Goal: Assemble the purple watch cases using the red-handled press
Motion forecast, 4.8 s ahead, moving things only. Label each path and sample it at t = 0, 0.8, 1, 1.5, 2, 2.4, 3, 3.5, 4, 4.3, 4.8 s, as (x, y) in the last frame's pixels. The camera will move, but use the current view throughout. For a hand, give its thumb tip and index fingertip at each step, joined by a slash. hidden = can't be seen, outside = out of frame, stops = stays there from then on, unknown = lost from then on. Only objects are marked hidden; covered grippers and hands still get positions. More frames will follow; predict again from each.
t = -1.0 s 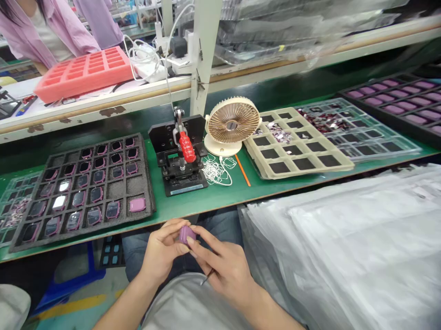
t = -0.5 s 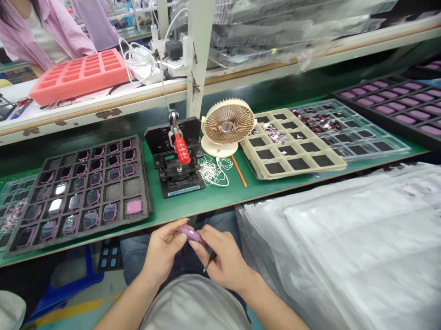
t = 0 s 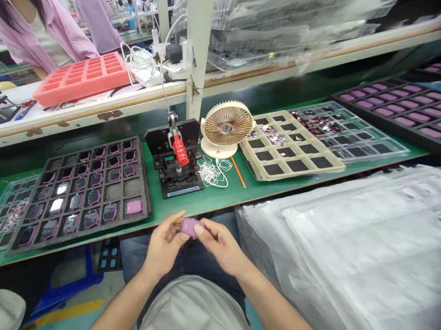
purple watch case: (191, 227) (185, 198) (183, 196) (174, 209) (177, 176) hidden hidden hidden hidden hidden hidden
purple watch case: hidden hidden hidden (176, 176) (202, 177) (143, 188) (132, 187) stops
purple watch case with dark screen: (110, 213) (110, 213) (110, 213) (110, 213) (110, 213) (110, 213) (110, 213) (111, 211) (128, 221) (140, 228) (158, 232)
red press handle: (180, 150) (176, 142) (177, 133) (163, 92) (163, 92) (163, 92) (163, 92) (178, 131) (175, 150) stops
black tweezers: (198, 236) (183, 184) (190, 160) (202, 179) (208, 189) (201, 162) (179, 75) (186, 164) (221, 191) (202, 217) (195, 235)
left hand: (188, 233)/(185, 214) (184, 197)/(189, 193) (180, 198)/(187, 195) (170, 214)/(175, 204) (174, 187)/(182, 176) (176, 183)/(179, 175) (182, 190)/(179, 176) (106, 220)/(105, 210) (101, 210)/(97, 198) (134, 227)/(141, 212) (159, 227)/(162, 217)
right hand: (194, 227)/(203, 242) (175, 166)/(162, 158) (169, 137)/(158, 119) (181, 181)/(176, 175) (202, 185)/(199, 173) (145, 194)/(139, 185) (157, 69)/(166, 78) (165, 152)/(165, 122) (211, 172)/(202, 180) (214, 192)/(191, 208) (176, 230)/(171, 226)

